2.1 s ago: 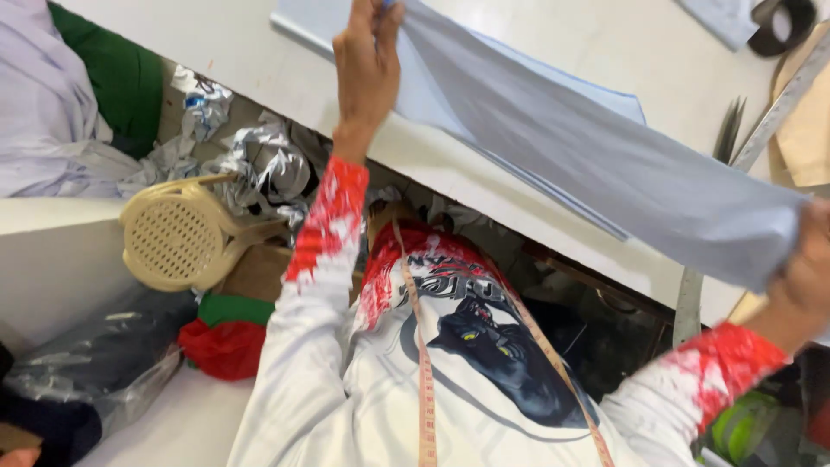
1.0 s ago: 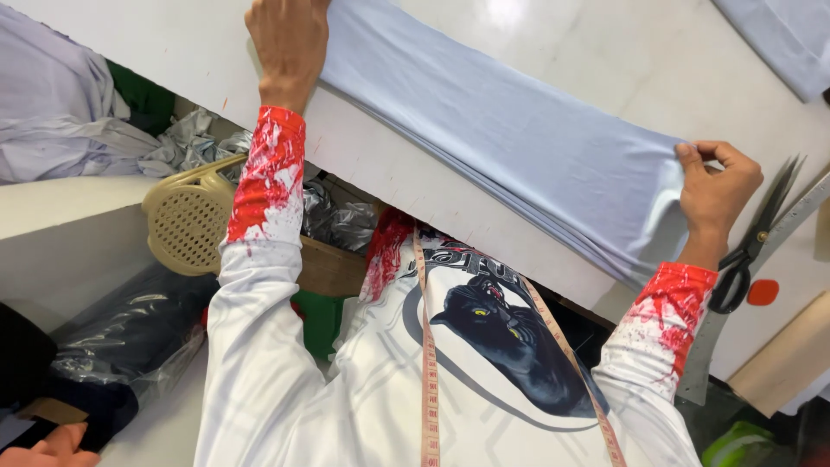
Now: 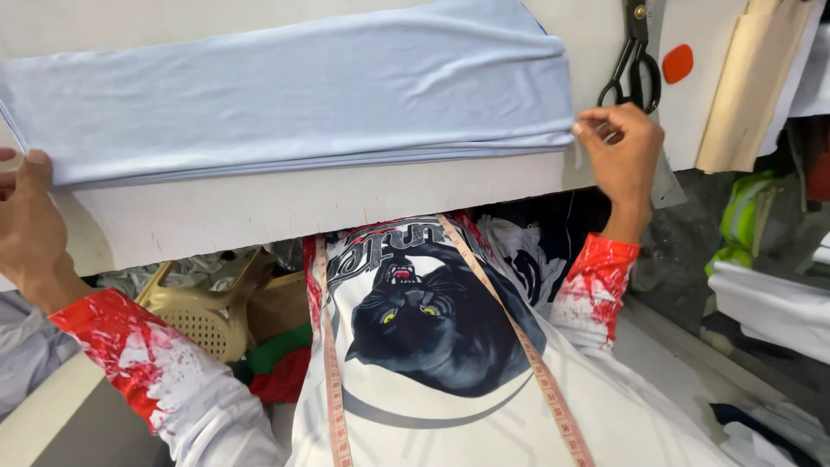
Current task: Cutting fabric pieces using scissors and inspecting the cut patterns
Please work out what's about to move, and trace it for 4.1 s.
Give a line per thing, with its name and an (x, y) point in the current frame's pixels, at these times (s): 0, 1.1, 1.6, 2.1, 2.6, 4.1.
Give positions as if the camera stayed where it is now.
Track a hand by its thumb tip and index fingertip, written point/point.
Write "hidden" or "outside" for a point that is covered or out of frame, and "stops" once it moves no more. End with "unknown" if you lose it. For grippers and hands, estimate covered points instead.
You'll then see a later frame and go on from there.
light blue fabric sleeve piece: (305, 93) (336, 88) (346, 84) (358, 83) stops
left hand: (30, 153)/(19, 156) (37, 116)/(25, 119) (125, 153)/(90, 138) (53, 152)/(36, 164) (103, 181)/(103, 190) (769, 180)/(694, 188)
right hand: (574, 126)/(580, 115) (552, 124)/(553, 101) (455, 182)/(465, 117) (509, 152)/(545, 93) (587, 147)/(638, 123) (735, 248)/(724, 235)

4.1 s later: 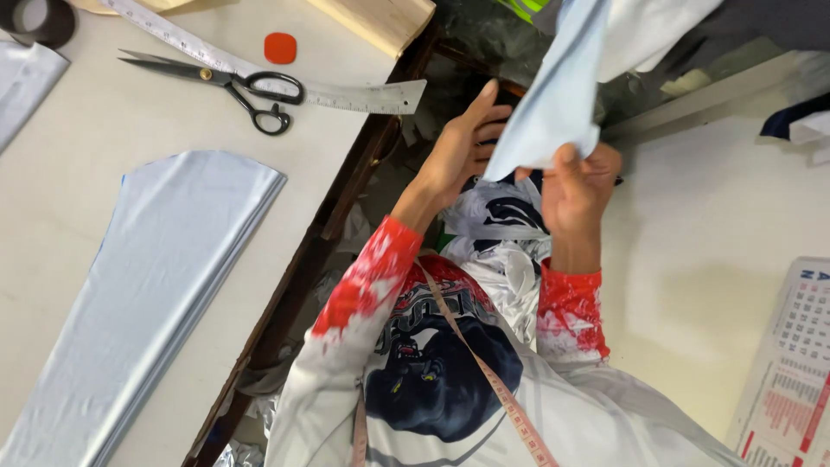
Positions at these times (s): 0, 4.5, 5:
left hand: (493, 84)/(512, 113) outside unknown

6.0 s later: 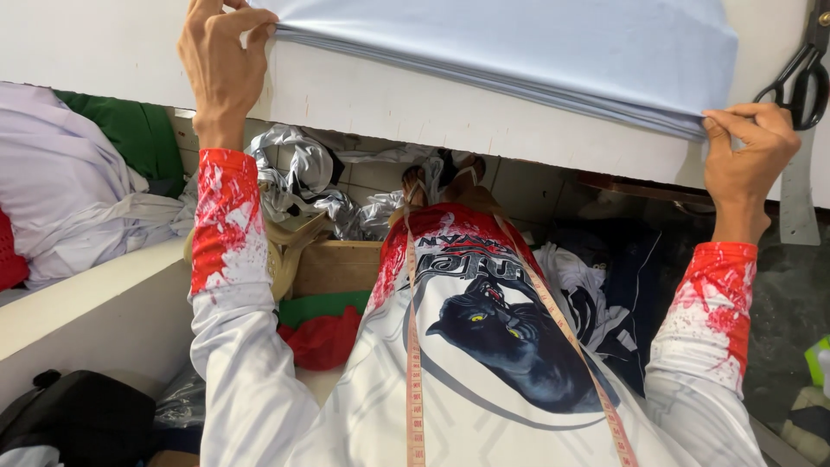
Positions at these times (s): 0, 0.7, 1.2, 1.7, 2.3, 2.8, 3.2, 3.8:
left hand: (268, 21)/(272, 11) outside outside unknown
right hand: (708, 109)/(710, 105) (636, 134)/(689, 72) (706, 49)/outside outside outside outside outside outside

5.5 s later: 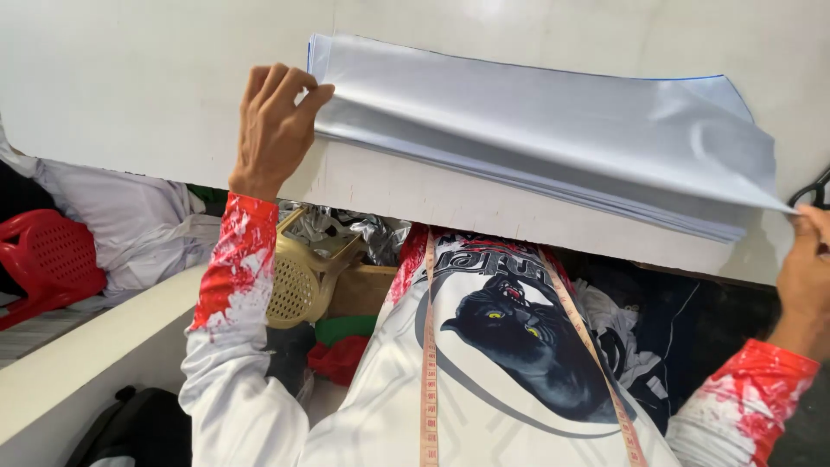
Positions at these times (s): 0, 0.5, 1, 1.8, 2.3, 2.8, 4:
pale blue-grey fabric sleeve piece: (538, 119) (590, 139) (581, 67) (540, 120) (534, 90) outside outside
left hand: (322, 85)/(327, 85) (325, 67)/(348, 70) (267, 2)/outside (335, 95)/(328, 74) (407, 62)/outside (379, 82)/(336, 41) (546, 125)/(536, 146)
right hand: (794, 213)/(796, 208) outside outside (745, 213)/(765, 196) (663, 136)/(735, 88) (815, 179)/outside (698, 297)/(690, 285)

